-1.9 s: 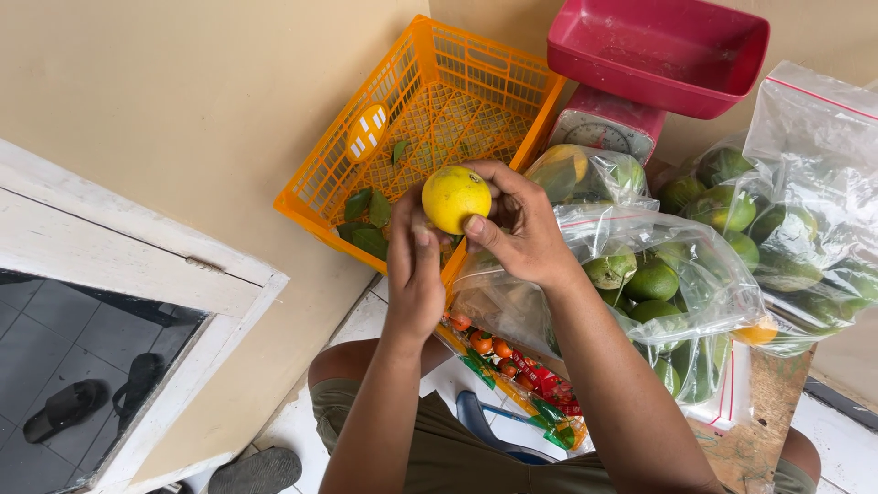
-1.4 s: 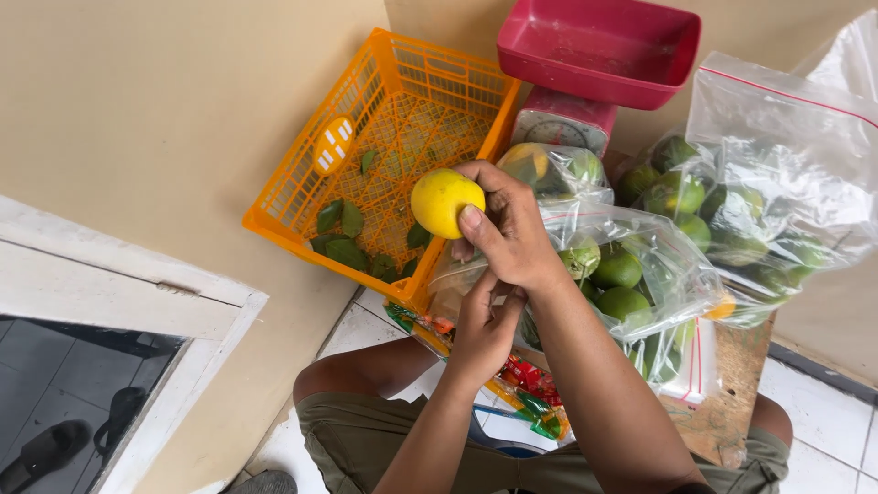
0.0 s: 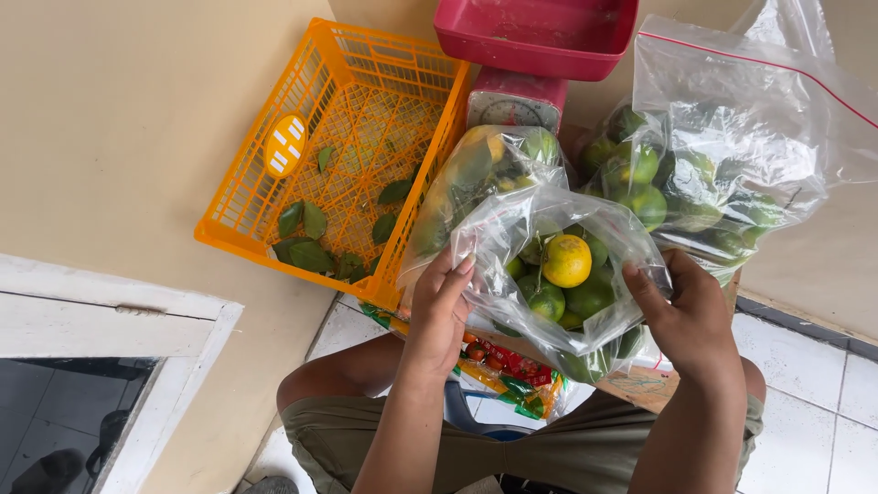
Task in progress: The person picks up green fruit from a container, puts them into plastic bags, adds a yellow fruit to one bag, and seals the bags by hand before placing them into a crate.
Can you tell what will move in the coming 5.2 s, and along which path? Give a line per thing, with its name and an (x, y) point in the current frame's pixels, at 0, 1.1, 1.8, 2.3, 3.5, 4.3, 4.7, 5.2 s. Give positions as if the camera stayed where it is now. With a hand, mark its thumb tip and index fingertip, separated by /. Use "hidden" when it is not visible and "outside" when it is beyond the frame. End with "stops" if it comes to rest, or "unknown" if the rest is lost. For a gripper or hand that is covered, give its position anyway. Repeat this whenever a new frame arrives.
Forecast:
clear zip bag of green fruit: (560, 285) (576, 291) (583, 295) (574, 307) (571, 308) (573, 307) (573, 311) (573, 302)
left hand: (470, 263)/(480, 238) (430, 280)/(414, 301) (449, 317)/(455, 289) (440, 310)/(420, 288) (424, 284)/(416, 276) (406, 281)/(399, 289) (400, 287)/(383, 304) (395, 310)/(398, 243)
right hand: (629, 266)/(632, 272) (709, 269)/(769, 269) (763, 308)/(740, 305) (729, 339)/(740, 326) (744, 300)/(739, 333) (806, 314)/(816, 316) (768, 431)/(872, 286) (796, 337)/(785, 293)

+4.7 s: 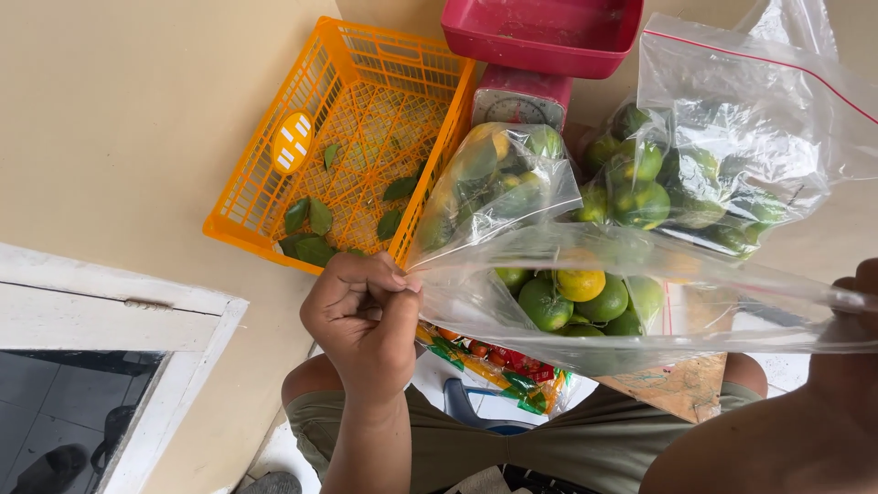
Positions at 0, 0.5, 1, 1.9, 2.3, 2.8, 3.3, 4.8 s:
clear zip bag of green fruit: (583, 299) (581, 294) (583, 298) (589, 296) (588, 301) (562, 294) (554, 300) (559, 302)
left hand: (411, 279)/(395, 295) (407, 301)/(408, 237) (424, 295)/(440, 288) (418, 287)/(412, 275) (411, 287)/(409, 284) (460, 285)/(460, 285) (454, 292)/(451, 288) (446, 295)/(445, 297)
right hand: (772, 421)/(873, 277) (799, 327)/(788, 286) (860, 300)/(841, 281) (869, 277)/(865, 267) (868, 287)/(855, 275) (532, 335)/(533, 298) (478, 283)/(482, 287) (469, 292)/(477, 292)

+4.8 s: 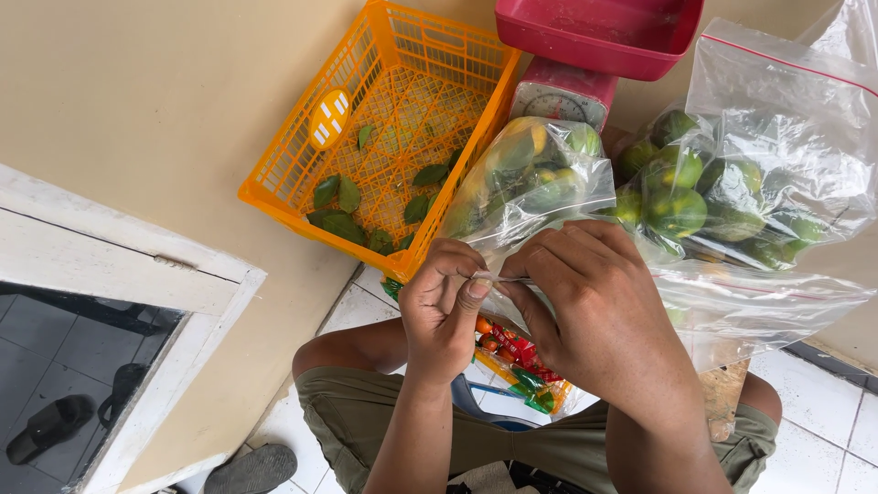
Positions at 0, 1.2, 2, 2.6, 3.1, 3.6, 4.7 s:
clear zip bag of green fruit: (597, 295) (584, 289) (585, 290) (583, 291) (582, 289) (609, 290) (652, 303)
left hand: (483, 278)/(480, 281) (490, 280)/(487, 285) (499, 280)/(497, 283) (509, 285)/(502, 288) (514, 284)/(493, 280) (519, 289)/(489, 270) (672, 291)/(678, 303)
right hand: (507, 277)/(515, 278) (519, 294)/(537, 291) (537, 293)/(542, 289) (528, 297)/(538, 295) (521, 287)/(531, 282) (560, 304)/(563, 262) (716, 316)/(767, 322)

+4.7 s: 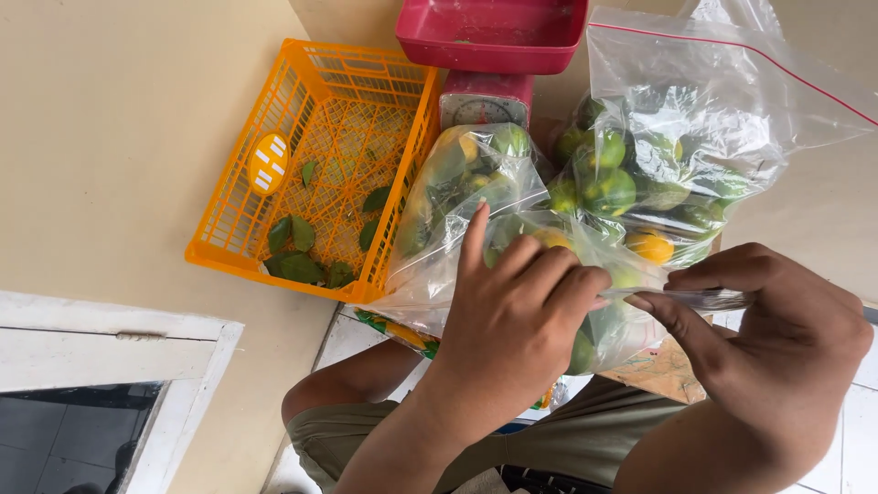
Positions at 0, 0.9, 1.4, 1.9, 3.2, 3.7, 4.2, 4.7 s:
clear zip bag of green fruit: (573, 291) (552, 286) (547, 290) stops
left hand: (584, 278)/(590, 288) (617, 311)/(619, 287) (602, 310)/(605, 305) (589, 335)/(592, 339) (627, 298)/(625, 299) (615, 293)/(601, 301) (589, 285)/(590, 308) (584, 288)/(587, 313)
right hand: (637, 291)/(682, 289) (647, 299)/(654, 288) (632, 307)/(650, 294) (623, 326)/(628, 306) (677, 292)/(678, 292) (664, 296)/(670, 291) (636, 297)/(640, 296) (622, 297)/(629, 295)

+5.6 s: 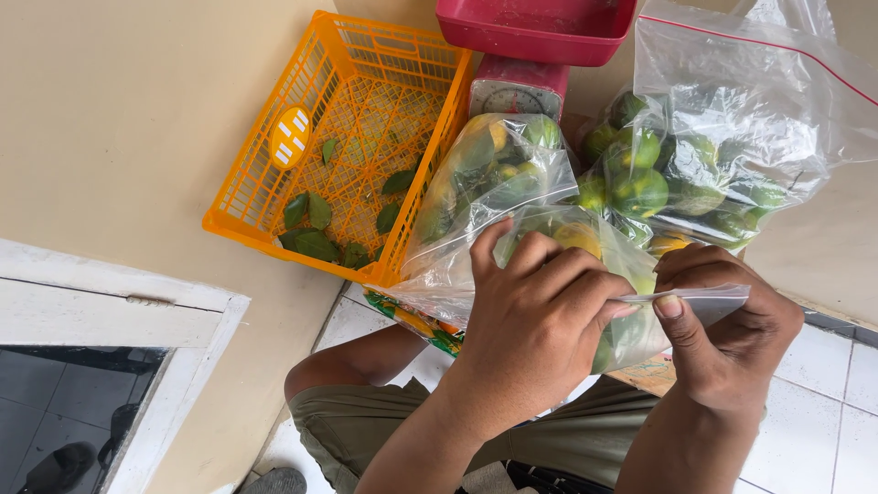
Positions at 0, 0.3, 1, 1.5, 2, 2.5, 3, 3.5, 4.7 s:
left hand: (614, 290)/(614, 305) (593, 285)/(603, 312) (581, 279)/(577, 303) (593, 270)/(585, 293) (563, 277)/(567, 294) (570, 275)/(564, 289) (552, 270)/(546, 283) (524, 270)/(527, 289) (474, 283)/(504, 289)
right hand: (659, 294)/(665, 296) (636, 307)/(639, 301) (633, 291)/(640, 301) (657, 289)/(685, 269) (647, 256)/(643, 272) (632, 259)/(627, 273) (604, 252)/(597, 278) (586, 261)/(573, 285) (526, 270)/(539, 279)

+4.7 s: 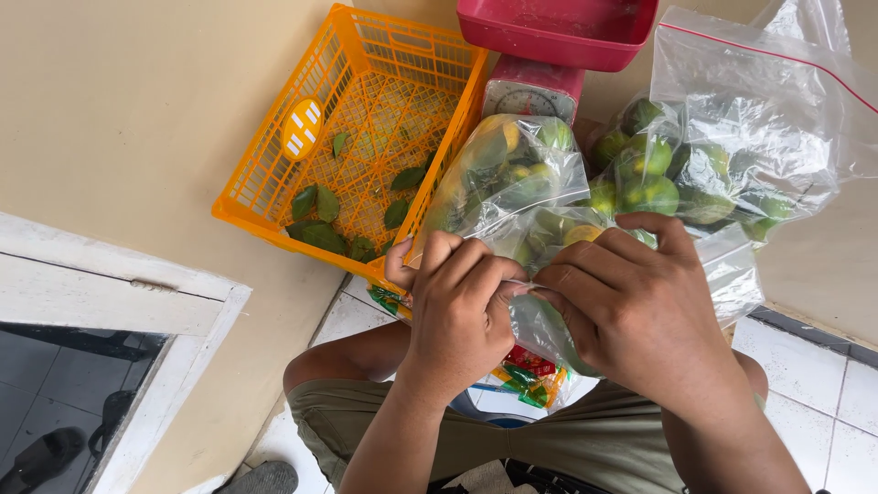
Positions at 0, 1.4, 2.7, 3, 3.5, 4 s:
left hand: (484, 284)/(514, 291) (462, 275)/(490, 285) (421, 255)/(430, 268) (485, 290)/(439, 220) (538, 262)/(529, 251) (550, 347)/(522, 241)
right hand: (537, 273)/(549, 283) (528, 261)/(527, 275) (529, 252)/(536, 264) (579, 243)/(590, 258) (697, 307)/(865, 243) (626, 278)/(618, 253)

